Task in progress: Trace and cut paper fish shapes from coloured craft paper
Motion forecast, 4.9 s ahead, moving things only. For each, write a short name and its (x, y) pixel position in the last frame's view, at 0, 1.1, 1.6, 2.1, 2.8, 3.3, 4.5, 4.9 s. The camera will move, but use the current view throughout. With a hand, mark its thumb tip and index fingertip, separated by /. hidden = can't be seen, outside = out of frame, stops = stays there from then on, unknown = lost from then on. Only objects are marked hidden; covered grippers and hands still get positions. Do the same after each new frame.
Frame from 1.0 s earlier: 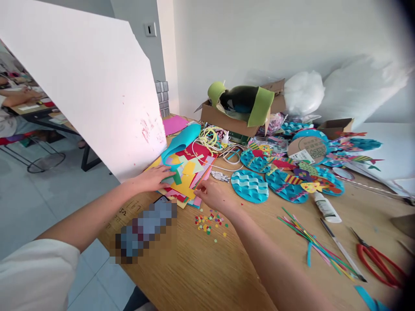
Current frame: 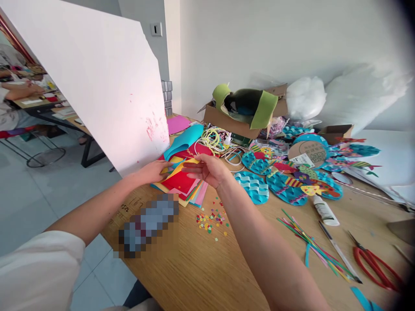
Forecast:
yellow paper sheet: (184, 165) (184, 144) (210, 304) outside outside (258, 305) (233, 275) (233, 275)
left hand: (168, 174)/(175, 166) (161, 161)/(161, 159) (171, 216)/(180, 196) (219, 257)/(217, 221) (220, 250)/(224, 227) (224, 251)/(230, 231) (227, 262)/(232, 239) (218, 258)/(221, 234)
right hand: (194, 160)/(195, 158) (212, 105)/(214, 112) outside outside outside outside/(266, 299) outside/(251, 286) outside/(249, 285)

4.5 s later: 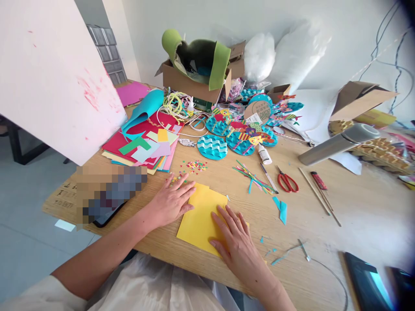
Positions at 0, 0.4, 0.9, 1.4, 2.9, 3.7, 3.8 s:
curled turquoise paper: (145, 111) (145, 111) (145, 111) (145, 111) (145, 111) (119, 76) (118, 69)
left hand: (192, 206)/(196, 190) (185, 205)/(187, 189) (187, 196)/(188, 182) (186, 198)/(186, 182) (143, 131)/(144, 126) (122, 91)/(119, 81) (131, 94)/(126, 84)
right hand: (213, 238)/(211, 216) (212, 237)/(210, 216) (208, 239)/(206, 217) (208, 237)/(204, 214) (146, 153)/(146, 148) (159, 128)/(157, 129) (149, 146)/(152, 140)

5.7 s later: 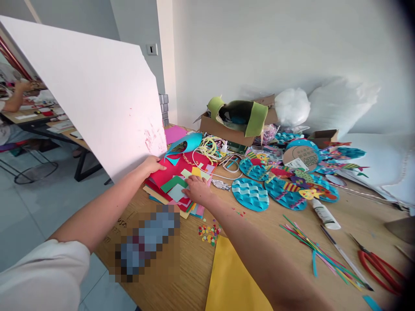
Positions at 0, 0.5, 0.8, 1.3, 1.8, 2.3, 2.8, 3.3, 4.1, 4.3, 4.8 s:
red paper sheet: (170, 172) (169, 169) (167, 163) (145, 149) hidden outside outside outside outside outside outside
purple paper strip: hidden hidden hidden hidden hidden (180, 175) (174, 167) (172, 167) (243, 241) (247, 244) outside
left hand: (167, 165)/(164, 163) (158, 159)/(156, 162) (158, 150)/(158, 149) (126, 118)/(124, 117) (203, 169)/(206, 170) (192, 171)/(192, 167) (165, 181)/(166, 177) (156, 161)/(153, 162) (221, 246)/(229, 233) (225, 250)/(238, 239) outside
right hand: (183, 190)/(184, 182) (183, 189)/(185, 180) (183, 189)/(184, 180) (190, 172)/(188, 171) (274, 230)/(250, 191) outside/(294, 291) outside unknown

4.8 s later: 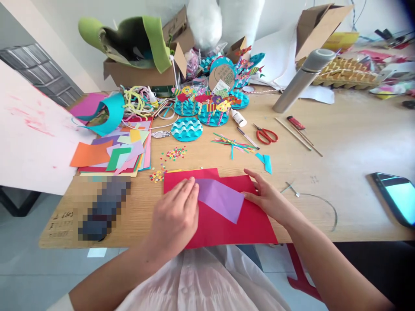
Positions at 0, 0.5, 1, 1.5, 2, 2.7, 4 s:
red paper sheet: (217, 212) (204, 213) stops
purple paper strip: (219, 199) (212, 210) (209, 213) stops
orange paper piece: (91, 154) (91, 154) (91, 154) (95, 152) (97, 152) (73, 157) (209, 205)
left hand: (191, 199)/(199, 187) (204, 215)/(202, 194) (91, 166)/(100, 158) (103, 164)/(100, 162) (101, 166)/(101, 159) (44, 160)/(31, 175) (125, 161)/(130, 151)
right hand: (239, 189)/(242, 171) (247, 187)/(253, 168) (242, 191)/(243, 176) (242, 195)/(240, 180) (245, 201)/(241, 186) (235, 201)/(230, 192) (240, 199)/(242, 184)

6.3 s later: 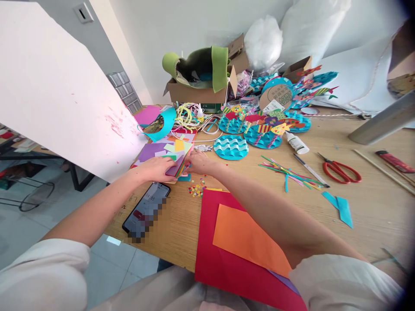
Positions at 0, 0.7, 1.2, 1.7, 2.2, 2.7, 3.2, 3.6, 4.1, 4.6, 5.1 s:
left hand: (175, 181)/(176, 168) (164, 164)/(177, 152) (165, 167)/(172, 166) (165, 167)/(171, 161) (163, 161)/(169, 148) (164, 167)/(169, 163) (170, 182)/(170, 166) (171, 183)/(173, 168) (160, 166)/(165, 162) (169, 174)/(169, 163) (158, 163)/(164, 148)
right hand: (183, 174)/(186, 167) (185, 175)/(178, 179) (184, 177)/(177, 176) (181, 173)/(177, 168) (173, 179)/(181, 162) (175, 173)/(179, 159) (230, 231)/(228, 206) (221, 208)/(220, 195) (194, 173)/(185, 172) (181, 166)/(174, 162) (184, 179)/(178, 166)

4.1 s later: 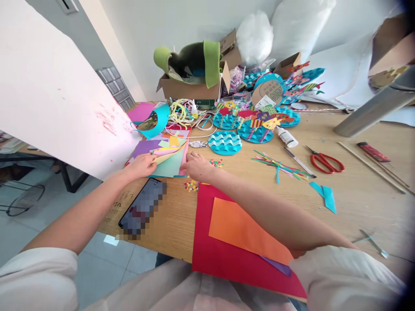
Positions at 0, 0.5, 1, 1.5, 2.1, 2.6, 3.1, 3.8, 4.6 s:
left hand: (155, 163)/(161, 159) (164, 171)/(165, 160) (153, 160)/(159, 144) (154, 161)/(160, 161) (160, 159)/(158, 161) (160, 159)/(159, 160) (157, 160)/(158, 161) (152, 160)/(159, 154) unknown
right hand: (189, 169)/(181, 169) (177, 162)/(169, 158) (179, 175)/(174, 162) (173, 168)/(175, 164) (178, 140)/(183, 152) (177, 156)/(178, 159) (178, 161)/(181, 165) (175, 156)/(171, 158) (174, 152)/(170, 153)

